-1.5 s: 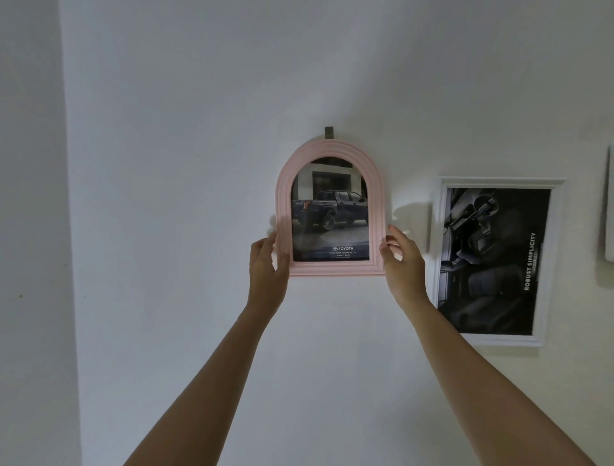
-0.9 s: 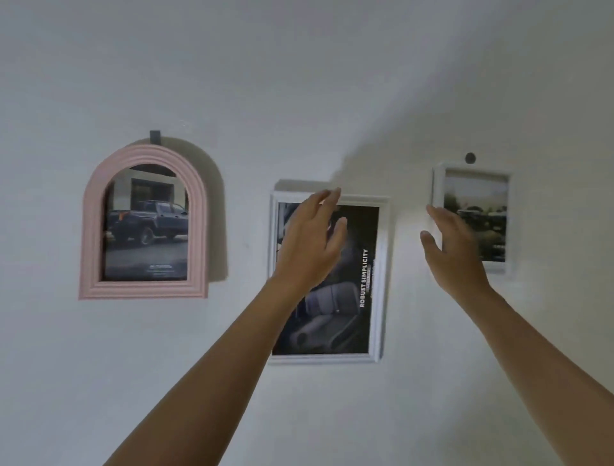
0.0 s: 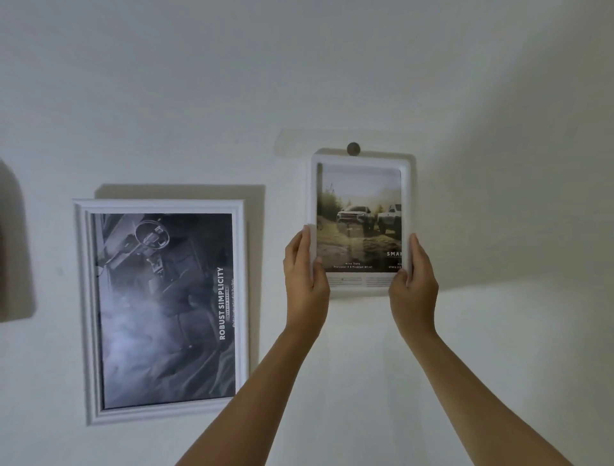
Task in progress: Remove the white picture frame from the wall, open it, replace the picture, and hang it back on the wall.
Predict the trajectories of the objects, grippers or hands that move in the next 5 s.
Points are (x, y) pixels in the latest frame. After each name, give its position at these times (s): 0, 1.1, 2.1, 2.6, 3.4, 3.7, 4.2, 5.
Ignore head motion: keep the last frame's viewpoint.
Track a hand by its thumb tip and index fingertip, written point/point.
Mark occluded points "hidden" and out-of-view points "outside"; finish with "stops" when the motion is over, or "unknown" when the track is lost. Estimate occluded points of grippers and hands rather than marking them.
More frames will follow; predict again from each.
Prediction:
small white picture frame: (360, 223) outside outside outside outside outside outside outside
off-road trucks picture with spec table on the back: (360, 224) outside hidden hidden hidden hidden hidden hidden
left hand: (317, 259)/(308, 225) outside outside outside unknown
right hand: (402, 273)/(413, 235) outside outside unknown

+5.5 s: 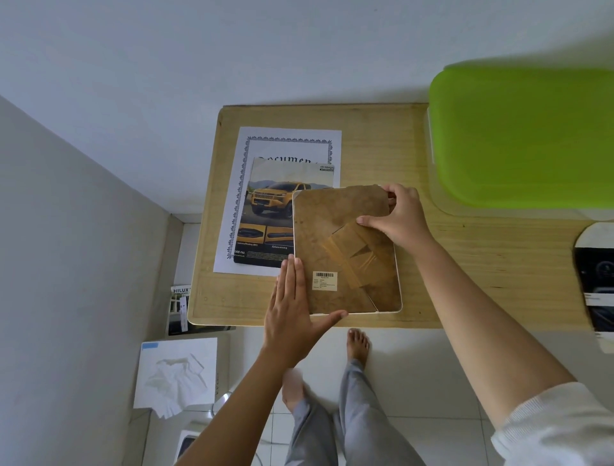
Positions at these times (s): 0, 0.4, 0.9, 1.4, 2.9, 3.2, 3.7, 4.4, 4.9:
brown backing board: (345, 249) (345, 249) (345, 247) (346, 247) (480, 286) (469, 280) stops
left hand: (346, 310)/(295, 256) (346, 310)/(295, 257) (347, 310)/(295, 256) (348, 312)/(294, 256) (473, 331)/(431, 289) (457, 325)/(427, 287) (340, 293)/(309, 257) (325, 290)/(302, 254) (317, 290)/(295, 253)
right hand: (356, 219)/(381, 186) (361, 223)/(383, 187) (370, 248)/(382, 218) (377, 256)/(394, 220) (518, 304)/(535, 276) (507, 303)/(517, 276) (375, 267)/(383, 234) (334, 264)/(371, 228) (330, 265)/(370, 225)

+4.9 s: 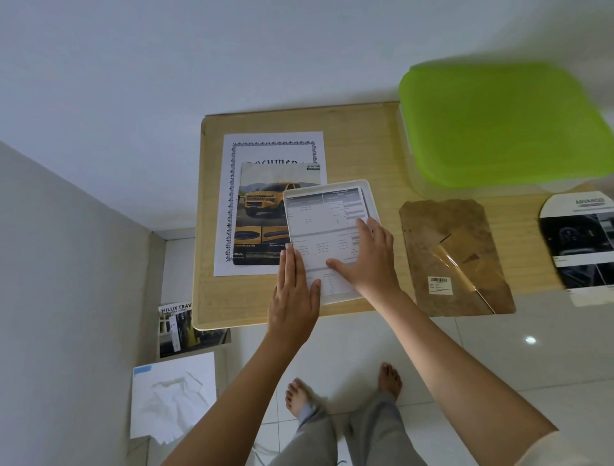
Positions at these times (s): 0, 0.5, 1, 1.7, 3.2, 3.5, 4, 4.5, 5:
off-road trucks picture with spec table on the back: (329, 244) (331, 244) (333, 242) (334, 239) (582, 250) (577, 252) (576, 239) stops
yellow truck picture with safety page on the back: (272, 212) (272, 212) (272, 212) (272, 212) (272, 212) (272, 212) (272, 212) (272, 212) (284, 218)
left hand: (319, 280)/(294, 248) (318, 281)/(292, 248) (318, 280)/(292, 249) (320, 281)/(293, 249) (596, 284)/(583, 247) (597, 279)/(589, 247) (477, 257)/(450, 242) (271, 224)/(251, 200) (256, 238)/(229, 207)
right hand: (327, 256)/(360, 215) (324, 252)/(356, 199) (325, 243)/(353, 184) (358, 241)/(365, 208) outside outside (532, 251)/(546, 228) (321, 208)/(336, 178) (297, 173)/(303, 163)

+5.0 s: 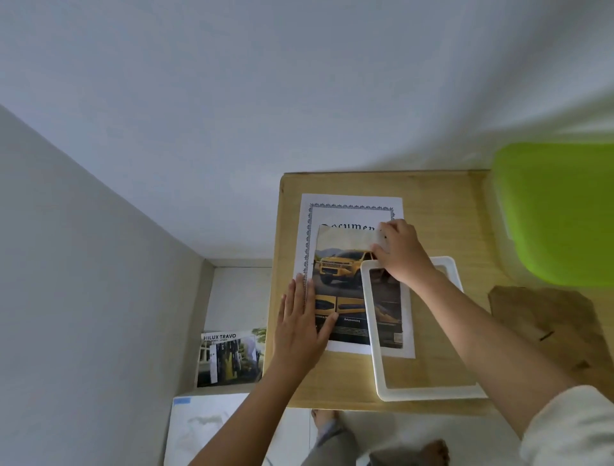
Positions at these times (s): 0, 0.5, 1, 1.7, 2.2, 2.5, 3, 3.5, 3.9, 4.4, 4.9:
yellow truck picture with safety page on the back: (356, 284) (358, 284) (358, 269) (365, 176) (371, 186) (360, 212) (389, 259) (412, 289) (425, 306) (439, 338) (430, 344)
left hand: (335, 313)/(307, 275) (335, 312)/(308, 279) (333, 313)/(307, 280) (331, 313)/(304, 280) (313, 287)/(296, 267) (382, 242)/(340, 187) (409, 270)/(382, 211) (408, 276)/(393, 245) (392, 284)/(383, 253) (397, 328)/(383, 295) (393, 331)/(377, 299)
right hand: (376, 243)/(381, 230) (385, 234)/(385, 227) (396, 226)/(389, 216) (426, 159)/(422, 145) (433, 180)/(438, 163) (430, 193)/(438, 181) (426, 218)/(430, 203) (436, 272)/(442, 248) (451, 294)/(451, 269) (482, 321)/(481, 292) (468, 333)/(470, 301)

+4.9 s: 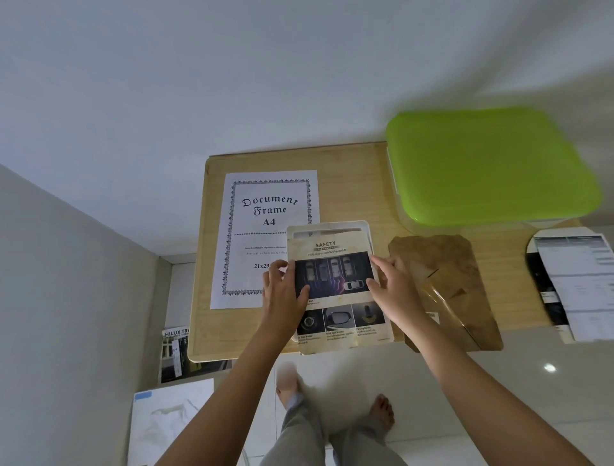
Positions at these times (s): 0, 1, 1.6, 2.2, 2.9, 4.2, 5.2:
brown backing board: (443, 291) (443, 291) (443, 291) (445, 320) (455, 318) (335, 283) (332, 279)
left hand: (307, 283)/(293, 258) (308, 273)/(293, 249) (454, 318)/(428, 282) (433, 327)/(404, 297) (436, 311)/(414, 280) (311, 273)/(283, 249) (312, 271)/(284, 244)
right hand: (369, 277)/(372, 250) (369, 276)/(374, 247) (477, 321)/(469, 279) (468, 340)/(484, 296) (480, 324)/(504, 286) (350, 270)/(374, 240) (357, 271)/(371, 240)

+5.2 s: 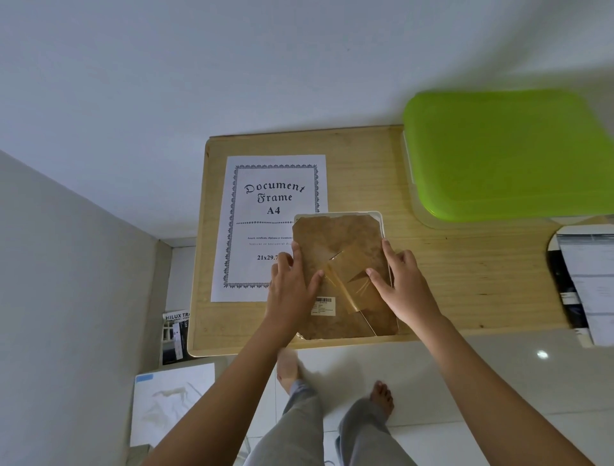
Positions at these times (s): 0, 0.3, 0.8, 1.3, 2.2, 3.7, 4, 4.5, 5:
small white picture frame: (343, 272) (342, 272) (345, 272) (345, 272) (344, 274) (345, 276) (344, 275) (343, 273) (354, 227)
brown backing board: (342, 275) (343, 276) (345, 274) (345, 274) (344, 275) (344, 276) (343, 275) (343, 272) (350, 228)
left hand: (322, 267)/(293, 237) (302, 271)/(292, 245) (311, 270)/(295, 244) (313, 270)/(299, 245) (309, 309)/(303, 293) (321, 312)/(299, 279) (321, 312)/(299, 278) (317, 311)/(296, 279) (327, 220)/(303, 187)
right hand: (370, 268)/(386, 235) (375, 270)/(388, 238) (377, 266)/(388, 235) (371, 255)/(381, 227) (368, 297)/(387, 250) (352, 308)/(361, 275) (366, 299)/(381, 273) (372, 298)/(388, 263) (380, 242)/(388, 212)

